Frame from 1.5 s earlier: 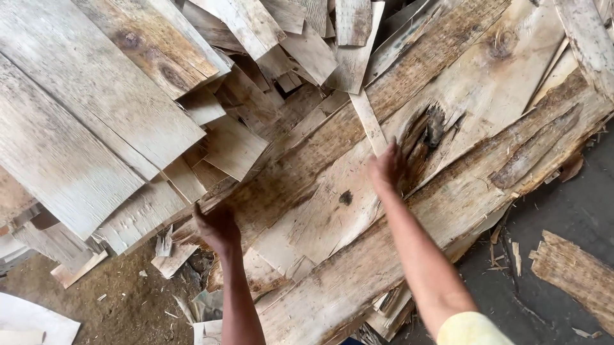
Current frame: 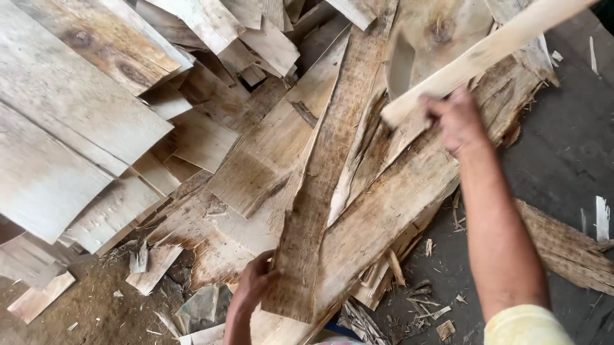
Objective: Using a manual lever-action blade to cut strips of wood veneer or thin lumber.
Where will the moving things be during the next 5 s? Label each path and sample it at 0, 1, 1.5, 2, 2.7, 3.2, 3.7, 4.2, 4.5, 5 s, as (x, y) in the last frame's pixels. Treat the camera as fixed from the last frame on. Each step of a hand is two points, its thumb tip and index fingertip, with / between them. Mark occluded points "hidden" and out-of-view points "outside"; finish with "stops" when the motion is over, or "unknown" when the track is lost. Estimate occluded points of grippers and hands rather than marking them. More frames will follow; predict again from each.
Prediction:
long brown veneer strip: (336, 144) (360, 149) (482, 210) (483, 275) (480, 282) (414, 229) (418, 222) (418, 234) (418, 242) (418, 256)
narrow pale veneer strip: (489, 52) outside stops
short jagged veneer piece: (566, 249) (566, 249) (566, 249) (566, 249) (566, 249) (566, 249) (512, 282) (498, 264) (473, 275) (400, 317)
left hand: (284, 270)/(280, 253) (322, 282)/(315, 257) outside/(372, 329) outside outside outside/(290, 334) (294, 340)/(298, 321) unknown
right hand: (421, 96)/(432, 92) (345, 187)/(361, 172) (445, 268)/(474, 255) (424, 316)/(436, 301) outside/(441, 337) (447, 256)/(487, 249) (451, 253)/(473, 236) (502, 271)/(547, 261) (484, 268)/(523, 263) (408, 323)/(402, 307)

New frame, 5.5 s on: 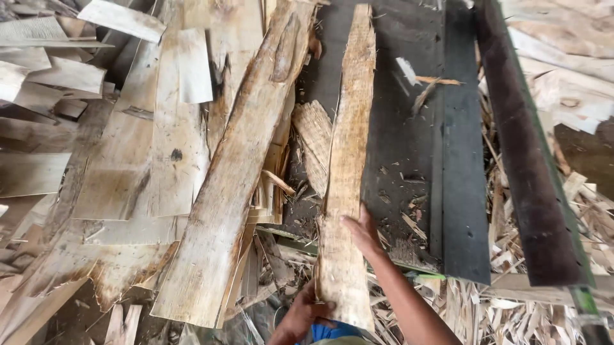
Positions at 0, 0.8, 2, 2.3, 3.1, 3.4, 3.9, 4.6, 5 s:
long brown veneer strip: (349, 149) (463, 200) (481, 163) (492, 165) (474, 164) (493, 167) (459, 142) (504, 160) (473, 160)
green lever blade with black handle: (523, 149) (523, 149) (519, 170) (531, 173) (503, 175) (509, 171) (513, 167) (517, 173) (521, 166)
left hand: (335, 307)/(331, 278) (415, 332)/(412, 303) (460, 287)/(441, 265) (468, 286)/(452, 256) (440, 293)/(423, 269) (466, 293)/(445, 260) (411, 257)/(407, 237) (444, 279)/(451, 259) (443, 280)/(437, 261)
right hand: (338, 218)/(364, 203) (441, 248)/(459, 237) outside/(552, 324) outside/(566, 330) (528, 344)/(532, 331) (529, 344)/(535, 329) (533, 341)/(539, 329) (541, 343)/(546, 330) (546, 344)/(551, 329)

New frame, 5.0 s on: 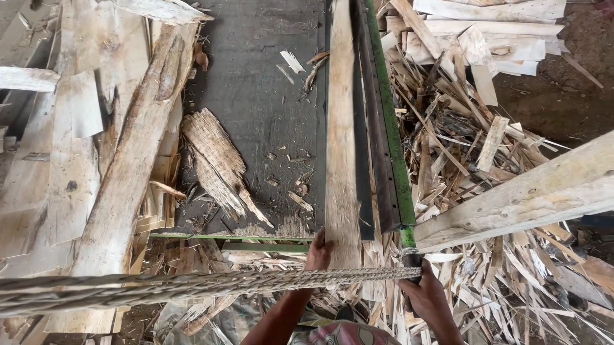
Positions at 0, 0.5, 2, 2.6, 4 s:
long brown veneer strip: (341, 125) (349, 125) (345, 131) (344, 151) (330, 116)
green lever blade with black handle: (386, 120) (392, 115) (372, 135) (389, 149) (378, 106)
left hand: (334, 241)/(331, 225) (343, 253)/(334, 228) (345, 224)/(345, 203) (328, 254)/(334, 246) (315, 252)/(313, 247)
right hand: (397, 278)/(410, 265) (409, 276)/(416, 261) (389, 282)/(399, 265) (398, 280)/(406, 272) (364, 297)/(385, 279)

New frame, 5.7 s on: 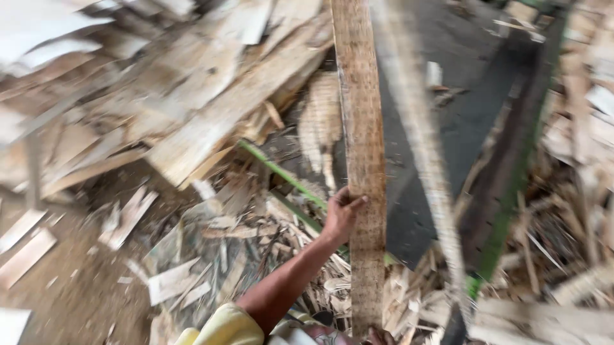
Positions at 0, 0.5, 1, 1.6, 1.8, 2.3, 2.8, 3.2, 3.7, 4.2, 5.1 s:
long brown veneer strip: (365, 153) (193, 100) hidden hidden hidden hidden hidden hidden hidden hidden hidden
short jagged veneer piece: (321, 125) (321, 125) (321, 125) (327, 116) (317, 135) (312, 206) (402, 210) (419, 234) (427, 230) (430, 226) (400, 210)
green lever blade with black handle: (513, 163) (513, 163) (513, 163) (513, 163) (513, 163) (513, 163) (513, 163) (489, 227) (476, 229) (485, 235) (476, 234)
left hand: (368, 197)/(363, 200) (222, 141)/(220, 138) (187, 167)/(191, 165) (217, 184)/(223, 180) (242, 190)/(250, 190) (319, 205)/(341, 219) (382, 235)/(382, 233) (408, 248)/(402, 247) (422, 238)/(412, 234) (421, 238)/(407, 233) (405, 232)/(396, 207)

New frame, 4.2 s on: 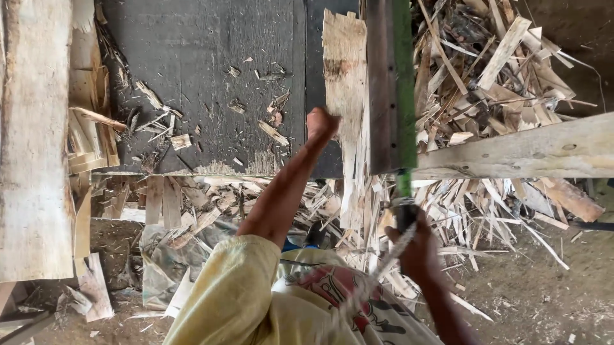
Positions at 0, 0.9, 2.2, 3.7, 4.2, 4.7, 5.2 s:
short jagged veneer piece: (346, 96) (305, 107) (326, 116) (350, 92) (329, 106) (284, 104) (281, 91)
green lever blade with black handle: (391, 77) (389, 79) (400, 68) (388, 72) (388, 72) (394, 67) (409, 73)
left hand: (342, 118)/(328, 121) (316, 131)/(292, 112) (315, 148)/(321, 149) (335, 114)/(327, 103) (311, 121)/(314, 108) (273, 92)/(288, 88) (270, 77)/(289, 73)
right hand: (390, 227)/(397, 209) (380, 225)/(395, 211) (348, 209)/(349, 205) (391, 219)/(409, 196) (389, 224)/(404, 202) (403, 225)/(414, 198) (412, 223)/(429, 196)

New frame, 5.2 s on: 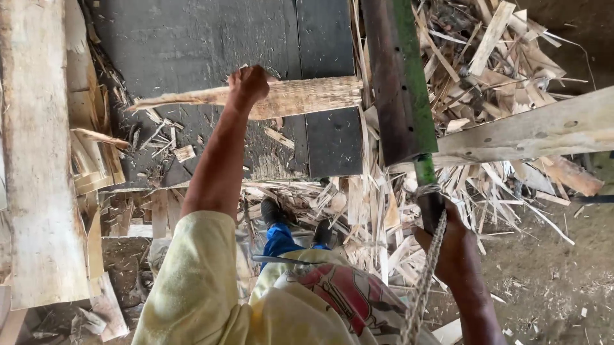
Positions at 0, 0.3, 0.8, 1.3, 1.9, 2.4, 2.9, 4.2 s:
short jagged veneer piece: (269, 99) (266, 92) (266, 99) (280, 106) (269, 105) (278, 102) (287, 113) (272, 106)
green lever blade with black handle: (398, 72) (375, 73) (379, 66) (383, 68) (403, 65) (379, 72) (391, 64) (388, 77)
left hand: (257, 85)/(275, 79) (258, 85)/(266, 75) (257, 89)/(269, 81) (272, 124)/(279, 98) (266, 119)/(280, 83) (287, 136)/(283, 83) (283, 112)/(278, 95) (259, 121)/(265, 122)
right hand: (413, 226)/(428, 197) (389, 223)/(402, 202) (399, 227)/(409, 206) (394, 226)/(410, 207) (420, 234)/(436, 206) (394, 220)/(405, 206) (402, 222)/(422, 206) (396, 232)/(413, 220)

